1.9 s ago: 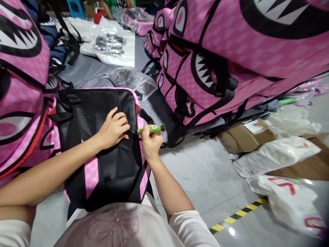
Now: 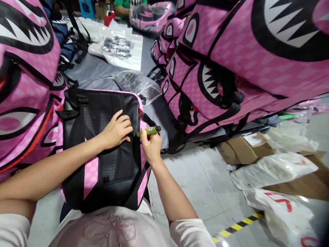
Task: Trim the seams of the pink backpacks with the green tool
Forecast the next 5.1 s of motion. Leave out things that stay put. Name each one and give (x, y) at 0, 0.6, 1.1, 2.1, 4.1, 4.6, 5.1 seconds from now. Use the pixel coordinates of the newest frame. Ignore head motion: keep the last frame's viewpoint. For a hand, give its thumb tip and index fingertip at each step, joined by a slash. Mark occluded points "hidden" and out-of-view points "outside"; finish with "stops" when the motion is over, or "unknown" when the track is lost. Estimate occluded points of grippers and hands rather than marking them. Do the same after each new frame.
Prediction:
pink and black backpack: (104, 150) (104, 161) (132, 193) (104, 179) hidden (115, 184) (115, 181)
green pen-shaped tool: (149, 131) (148, 134) (257, 160) (147, 145) (139, 195) (120, 166) (131, 158)
left hand: (131, 137)/(130, 133) (132, 139)/(130, 132) (158, 165)/(141, 146) (100, 147)/(100, 141) unknown
right hand: (142, 129)/(141, 134) (143, 130)/(143, 138) (249, 157)/(219, 139) (134, 144)/(133, 138) (106, 216)/(112, 196) (113, 168)/(112, 167) (125, 156)/(124, 153)

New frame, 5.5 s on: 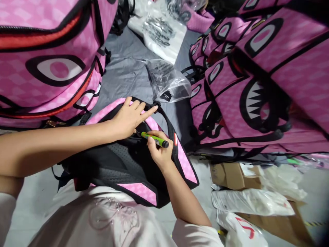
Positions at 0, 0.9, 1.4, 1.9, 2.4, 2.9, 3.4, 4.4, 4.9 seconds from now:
pink and black backpack: (129, 156) (126, 155) (125, 154) (125, 155) (124, 154) (126, 155) (119, 155) (143, 140) (141, 143)
green pen-shaped tool: (155, 139) (150, 137) (150, 138) (150, 139) (149, 137) (147, 137) (143, 136) (207, 145) hidden
left hand: (138, 128)/(157, 106) (137, 122)/(155, 105) (135, 124)/(154, 105) (134, 123)/(155, 106) (137, 123)/(153, 107) (135, 123)/(153, 107) (133, 121)/(152, 107) (125, 113)/(144, 105) unknown
right hand: (148, 137)/(146, 135) (144, 138)/(137, 135) (145, 139)/(136, 136) (146, 141)/(138, 136) (143, 139)/(134, 137) (141, 138)/(132, 136) (139, 139)/(130, 134) (203, 136)/(196, 130) unknown

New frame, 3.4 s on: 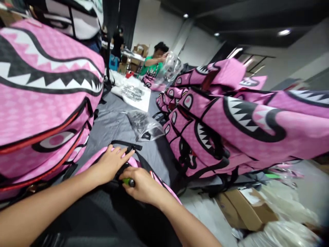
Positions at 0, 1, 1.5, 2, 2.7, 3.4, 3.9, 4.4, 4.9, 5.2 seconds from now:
pink and black backpack: (105, 209) (131, 183) (128, 188) (125, 193) (118, 206) (120, 205) (122, 196) (115, 188) (124, 198) (124, 199)
green pen-shaped tool: (128, 181) (180, 182) hidden hidden (180, 209) (233, 201) (202, 176) (108, 88) (137, 147) (144, 145)
left hand: (118, 166)/(133, 151) (111, 158)/(127, 148) unknown
right hand: (124, 185)/(116, 181) (174, 174)/(169, 169) unknown

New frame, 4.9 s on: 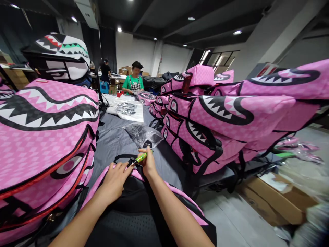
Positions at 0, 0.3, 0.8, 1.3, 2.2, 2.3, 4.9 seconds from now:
pink and black backpack: (139, 213) (139, 214) (141, 215) (141, 219) (140, 222) (141, 221) hidden
green pen-shaped tool: (140, 158) (147, 155) (147, 157) (146, 157) (146, 159) (146, 158) hidden

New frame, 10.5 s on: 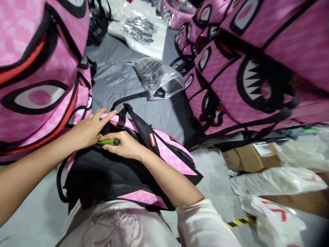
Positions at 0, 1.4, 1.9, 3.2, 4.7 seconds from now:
pink and black backpack: (126, 165) (126, 166) (124, 184) (127, 176) (129, 173)
green pen-shaped tool: (109, 142) hidden (154, 112) (116, 140) hidden
small black tag card: (160, 93) (158, 95) (136, 128) hidden hidden
left hand: (100, 132)/(115, 113) (101, 135)/(115, 112) (113, 132)/(112, 115) (97, 149)/(83, 133) (92, 145)/(88, 133)
right hand: (104, 149)/(98, 142) (165, 94)/(162, 94) (138, 117)/(139, 110) (118, 142)/(113, 142) (142, 143)/(138, 145)

